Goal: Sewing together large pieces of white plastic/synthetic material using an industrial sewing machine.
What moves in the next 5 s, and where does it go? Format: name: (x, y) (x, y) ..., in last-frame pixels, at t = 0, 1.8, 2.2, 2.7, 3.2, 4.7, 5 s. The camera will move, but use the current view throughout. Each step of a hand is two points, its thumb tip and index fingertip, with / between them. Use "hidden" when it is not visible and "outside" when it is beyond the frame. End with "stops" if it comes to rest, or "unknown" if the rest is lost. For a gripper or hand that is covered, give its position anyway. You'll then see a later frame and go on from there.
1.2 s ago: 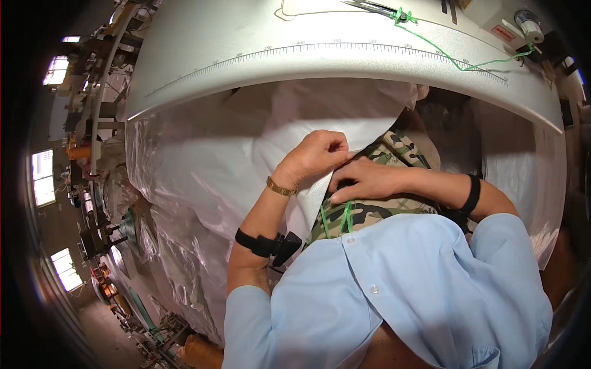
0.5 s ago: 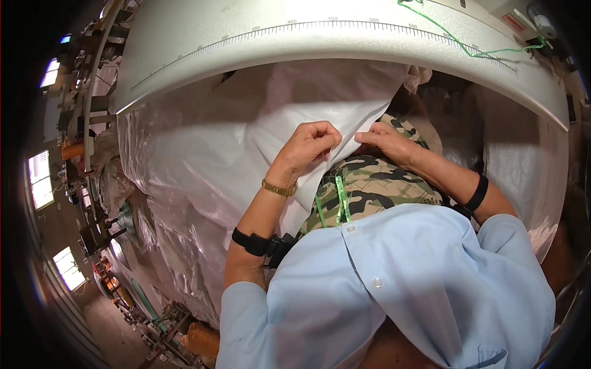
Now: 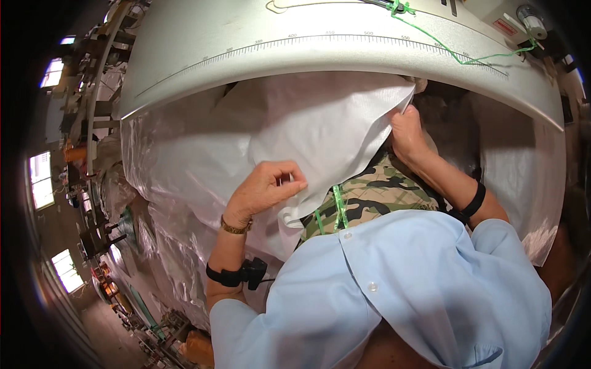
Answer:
white woven plastic sack: (309, 134) (183, 172) (272, 104) (284, 130) (287, 131) (292, 131) (373, 136)
right hand: (380, 102)/(375, 99) (405, 195)/(413, 186) (434, 164)/(437, 168) (438, 160)/(441, 167) (441, 156)/(444, 166) (441, 156)/(445, 164) (458, 147)/(449, 155)

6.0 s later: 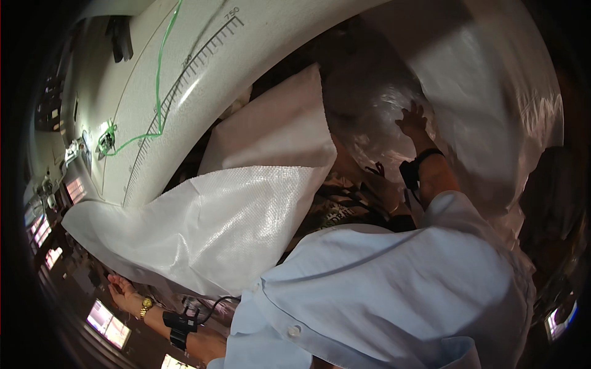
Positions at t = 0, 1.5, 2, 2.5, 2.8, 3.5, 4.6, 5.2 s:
clear plastic liner bag: (388, 125) (572, 270) (81, 217) (157, 241) (104, 179) (209, 191) (153, 221) (168, 283)

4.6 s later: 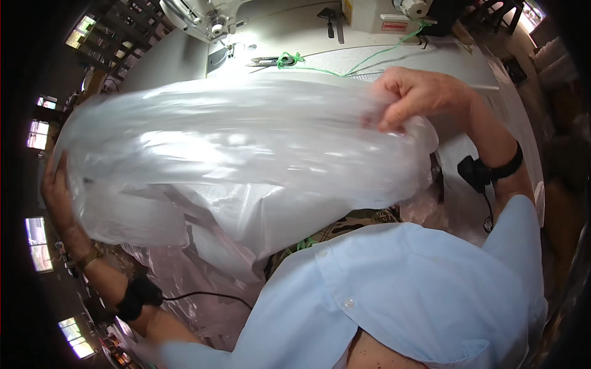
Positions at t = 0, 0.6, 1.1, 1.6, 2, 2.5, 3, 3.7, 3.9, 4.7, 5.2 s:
clear plastic liner bag: (240, 143) (234, 187) (242, 169) (233, 164) (238, 177) (242, 174) (258, 170) (271, 169) (259, 183) (239, 203) (231, 196)
right hand: (386, 138)/(371, 135) (246, 126)/(277, 121) (303, 21)/(275, 34) (305, 124)/(304, 121) (342, 147)/(342, 140) (367, 156)/(346, 162) (353, 154)/(344, 147) (417, 52)/(390, 59) (370, 47)/(345, 39) (279, 89)/(270, 75) (278, 89)/(301, 125)

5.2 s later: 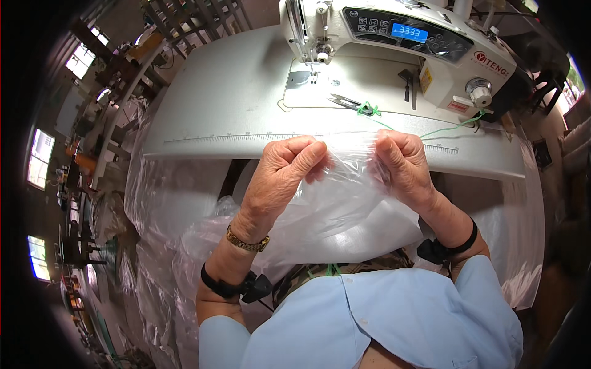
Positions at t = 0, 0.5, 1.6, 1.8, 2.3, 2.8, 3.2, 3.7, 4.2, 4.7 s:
white woven plastic sack: (346, 231) (346, 231) (346, 231) (346, 231) (346, 231) (346, 231) (346, 231) (346, 231) (321, 209) (273, 224)
clear plastic liner bag: (309, 203) (308, 203) (316, 208) (327, 211) (265, 226) (234, 277) (256, 282) (261, 274) (250, 258) (238, 262)
left hand: (324, 146)/(328, 168) (314, 150)/(319, 151) (316, 177)/(324, 163) (314, 203)/(318, 197) (168, 276)/(170, 280) (144, 281)/(142, 271) (282, 251)/(285, 231) (285, 233)/(286, 232) (287, 225)/(288, 224) (229, 216)/(230, 215)
right hand: (377, 140)/(379, 170) (368, 149)/(359, 169) (350, 150)/(346, 169) (361, 124)/(347, 146) (371, 89)/(352, 110) (291, 181)/(288, 195) (280, 242)/(284, 241) (286, 228)/(286, 225) (322, 166)/(327, 149) (294, 265)/(298, 261)

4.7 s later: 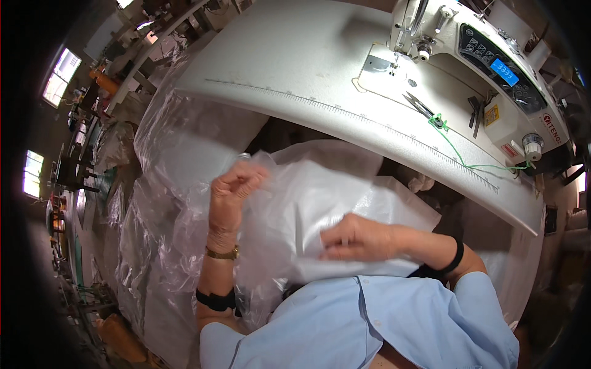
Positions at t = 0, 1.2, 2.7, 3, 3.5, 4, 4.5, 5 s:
white woven plastic sack: (332, 208) (368, 246) (393, 204) (389, 219) (405, 218) (406, 202) (401, 201) (426, 219)
clear plastic liner bag: (259, 235) (227, 245) (297, 189) (298, 189) (314, 176) (322, 176) (322, 179) (346, 184)
left hand: (263, 181)/(264, 180) (348, 214)/(343, 213) (337, 89)/(327, 96) (341, 84)/(330, 90) (346, 86)/(331, 94) (348, 93)/(333, 101) (346, 98)/(331, 102) (386, 96)/(375, 98)
right hand: (324, 254)/(328, 251) (333, 348)/(332, 338) (435, 222)/(440, 217) (400, 200)/(387, 166) (365, 133)/(360, 140) (406, 119)/(409, 114) (411, 89)/(407, 93) (408, 86)/(396, 94)

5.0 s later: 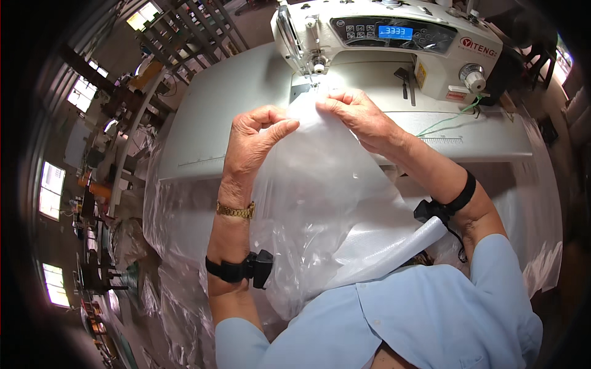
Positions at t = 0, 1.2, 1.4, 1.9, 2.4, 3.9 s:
white woven plastic sack: (351, 212) (332, 222) (334, 223) (333, 220) (327, 228) (345, 203)
clear plastic liner bag: (300, 208) (287, 226) (289, 226) (292, 227) (288, 236) (316, 207)
left hand: (297, 124)/(291, 129) (316, 128)/(300, 98) (317, 131)/(308, 121) (296, 119)/(303, 127) (294, 124)/(306, 128) (316, 100)/(309, 104)
right hand: (315, 103)/(311, 115) (310, 115)/(313, 128) (310, 118)/(310, 132) (313, 140)/(331, 139) (315, 156)/(300, 139) (326, 117)/(324, 111)

